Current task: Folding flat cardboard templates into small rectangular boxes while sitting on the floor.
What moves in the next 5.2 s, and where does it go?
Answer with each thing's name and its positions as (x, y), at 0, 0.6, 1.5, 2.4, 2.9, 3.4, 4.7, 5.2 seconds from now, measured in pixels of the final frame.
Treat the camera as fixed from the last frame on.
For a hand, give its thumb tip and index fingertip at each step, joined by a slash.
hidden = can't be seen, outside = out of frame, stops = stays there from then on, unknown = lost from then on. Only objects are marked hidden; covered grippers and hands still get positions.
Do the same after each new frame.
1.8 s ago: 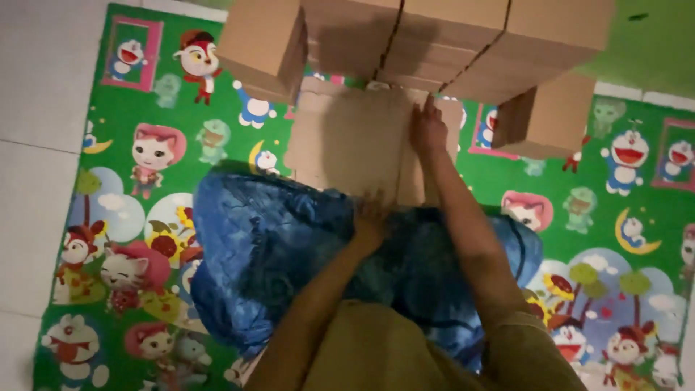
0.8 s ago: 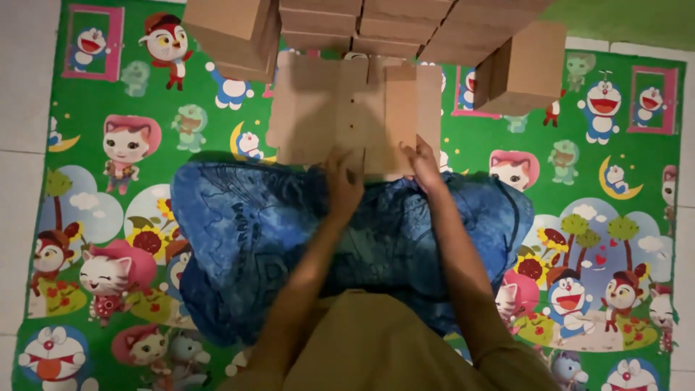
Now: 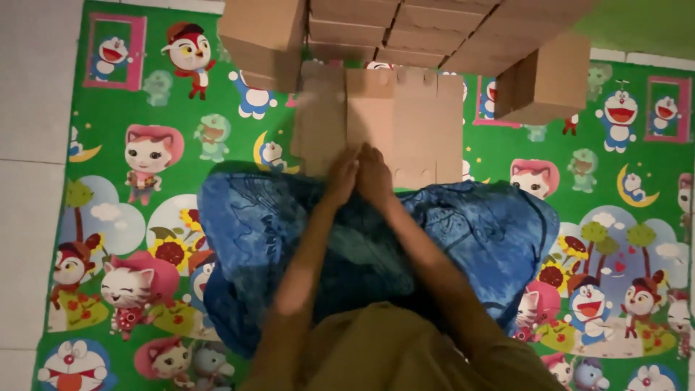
left hand: (356, 161)/(360, 148) (358, 180)/(359, 145) (346, 185)/(343, 142) (317, 149)/(312, 133) (332, 150)/(326, 123) (342, 154)/(342, 143) (345, 143)/(341, 140) (333, 151)/(321, 151)
right hand: (360, 168)/(360, 152) (360, 110)/(358, 89) (362, 209)/(356, 190) (350, 145)/(336, 140) (376, 141)/(343, 135) (382, 163)/(349, 138) (432, 181)/(425, 140) (431, 182)/(426, 141)

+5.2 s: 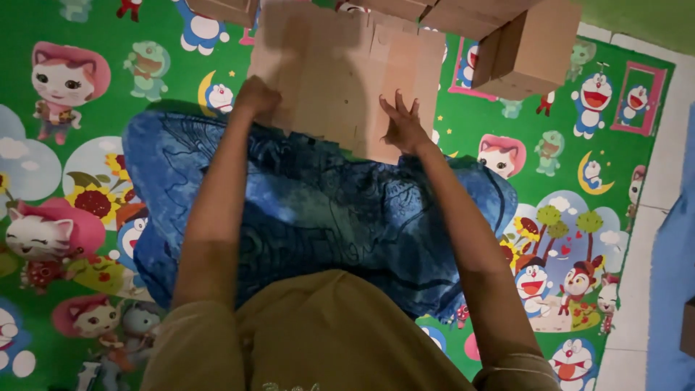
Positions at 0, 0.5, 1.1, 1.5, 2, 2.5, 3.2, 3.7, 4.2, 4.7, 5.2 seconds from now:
flat brown cardboard box template: (350, 85) (345, 78) (348, 74) (351, 73) (354, 73) (359, 73) (355, 76) (389, 84) (396, 86) (407, 85) (403, 86)
left hand: (279, 97)/(266, 96) (283, 105)/(268, 98) (286, 104)/(269, 100) (276, 96)/(277, 96) (288, 99)/(280, 83) (291, 102)/(290, 90) (294, 96)/(285, 85) (370, 105)/(379, 82) (379, 103)/(384, 75) (389, 52)/(395, 31) (384, 144)/(398, 129)
right hand: (383, 141)/(382, 95) (382, 141)/(382, 93) (384, 138)/(384, 91) (384, 137)/(386, 91) (385, 136)/(388, 94) (386, 137)/(389, 94) (386, 138)/(389, 91) (386, 139)/(398, 75) (394, 140)/(390, 87) (397, 137)/(394, 87) (401, 136)/(398, 97)

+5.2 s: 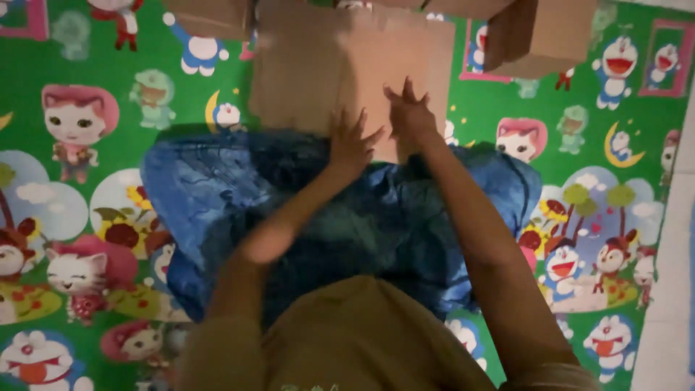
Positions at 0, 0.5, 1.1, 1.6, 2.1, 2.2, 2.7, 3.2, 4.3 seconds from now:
flat brown cardboard box template: (391, 83) (384, 79) (352, 84) (355, 85) (346, 85) (350, 86) (343, 86) (348, 89) (357, 85)
left hand: (377, 146)/(389, 129) (342, 133)/(338, 121) (293, 124)/(254, 106) (359, 157)/(367, 130) (361, 106)/(368, 80) (367, 111)/(382, 92) (383, 125)/(396, 104) (358, 140)/(379, 108) (340, 138)/(345, 105)
right hand: (393, 135)/(387, 94) (388, 131)/(394, 87) (366, 144)/(397, 110) (418, 141)/(418, 143) (395, 144)/(406, 130) (391, 147)/(404, 127) (385, 162)/(397, 127) (382, 167)/(373, 133) (399, 157)/(385, 139)

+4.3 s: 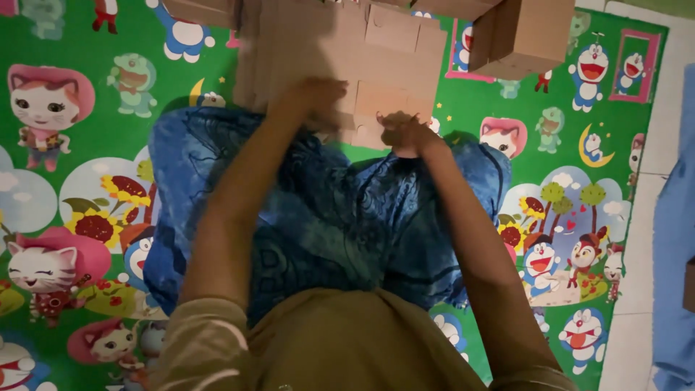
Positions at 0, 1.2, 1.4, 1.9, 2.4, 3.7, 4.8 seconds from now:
left hand: (336, 127)/(341, 94) (338, 98)/(338, 63) (323, 112)/(333, 69) (285, 88)/(300, 69) (265, 109)/(275, 67) (262, 112)/(260, 93) (252, 84)/(249, 78)
right hand: (396, 146)/(381, 129) (359, 144)/(357, 103) (359, 141)/(352, 101) (348, 133)/(345, 94) (307, 132)/(306, 96) (308, 131)/(281, 91) (284, 112)/(264, 94)

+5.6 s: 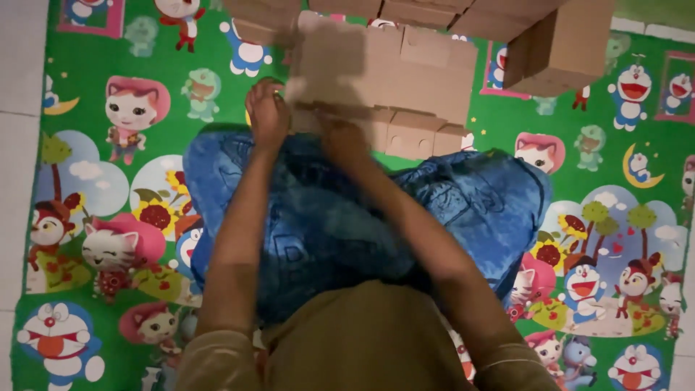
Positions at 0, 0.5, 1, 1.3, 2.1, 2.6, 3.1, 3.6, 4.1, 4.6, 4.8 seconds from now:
flat brown cardboard box template: (380, 87) (392, 89) (390, 75) (393, 72) (401, 69) (401, 72) (400, 84) (397, 79) (393, 79) (383, 87) (376, 79)
left hand: (280, 98)/(284, 90) (390, 48)/(403, 37) (419, 27)/(425, 16) (421, 52)/(432, 19) (396, 82)/(413, 54) (413, 108)/(412, 78) (404, 95)/(419, 54) (403, 90)/(411, 35) (425, 68)/(419, 48) (432, 61)/(402, 62) (425, 72)/(399, 62)
right hand: (326, 129)/(314, 106) (455, 73)/(463, 38) (468, 60)/(471, 17) (477, 47)/(485, 12) (470, 71)/(486, 20) (465, 86)/(483, 19) (487, 63)/(490, 29) (473, 71)/(477, 70) (475, 80)/(474, 79) (447, 100)/(458, 73) (441, 105)/(455, 72)

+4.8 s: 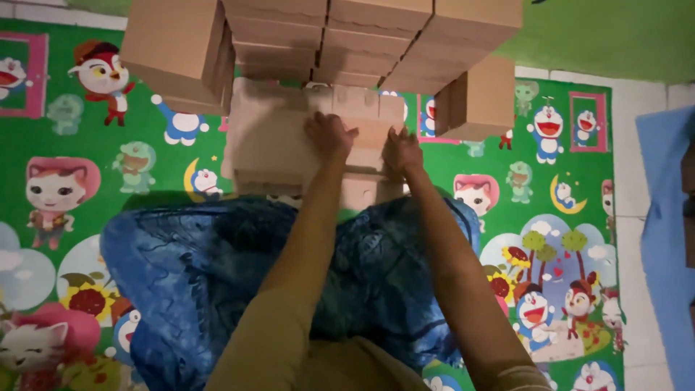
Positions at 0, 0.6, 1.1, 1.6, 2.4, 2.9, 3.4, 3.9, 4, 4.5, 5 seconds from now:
flat brown cardboard box template: (318, 143) (333, 146) (335, 143) (346, 149) (342, 162) (348, 160) (347, 144) (345, 155) (345, 158) (341, 151) (342, 158)
left hand: (360, 134)/(335, 128) (367, 144)/(355, 131) (323, 151)/(334, 140) (333, 152)/(339, 125) (329, 157)/(323, 141) (234, 104)/(255, 70) (285, 136)/(284, 119) (295, 147)/(282, 123) (299, 153)/(283, 129) (292, 147)/(283, 118) (432, 202)/(433, 186)
right hand: (383, 159)/(391, 130) (369, 165)/(369, 128) (377, 157)/(368, 128) (360, 165)/(351, 132) (334, 170)/(331, 135) (325, 170)/(314, 131) (319, 153)/(311, 117) (320, 149)/(310, 130) (319, 153)/(309, 136) (337, 149)/(320, 134) (401, 196)/(393, 203)

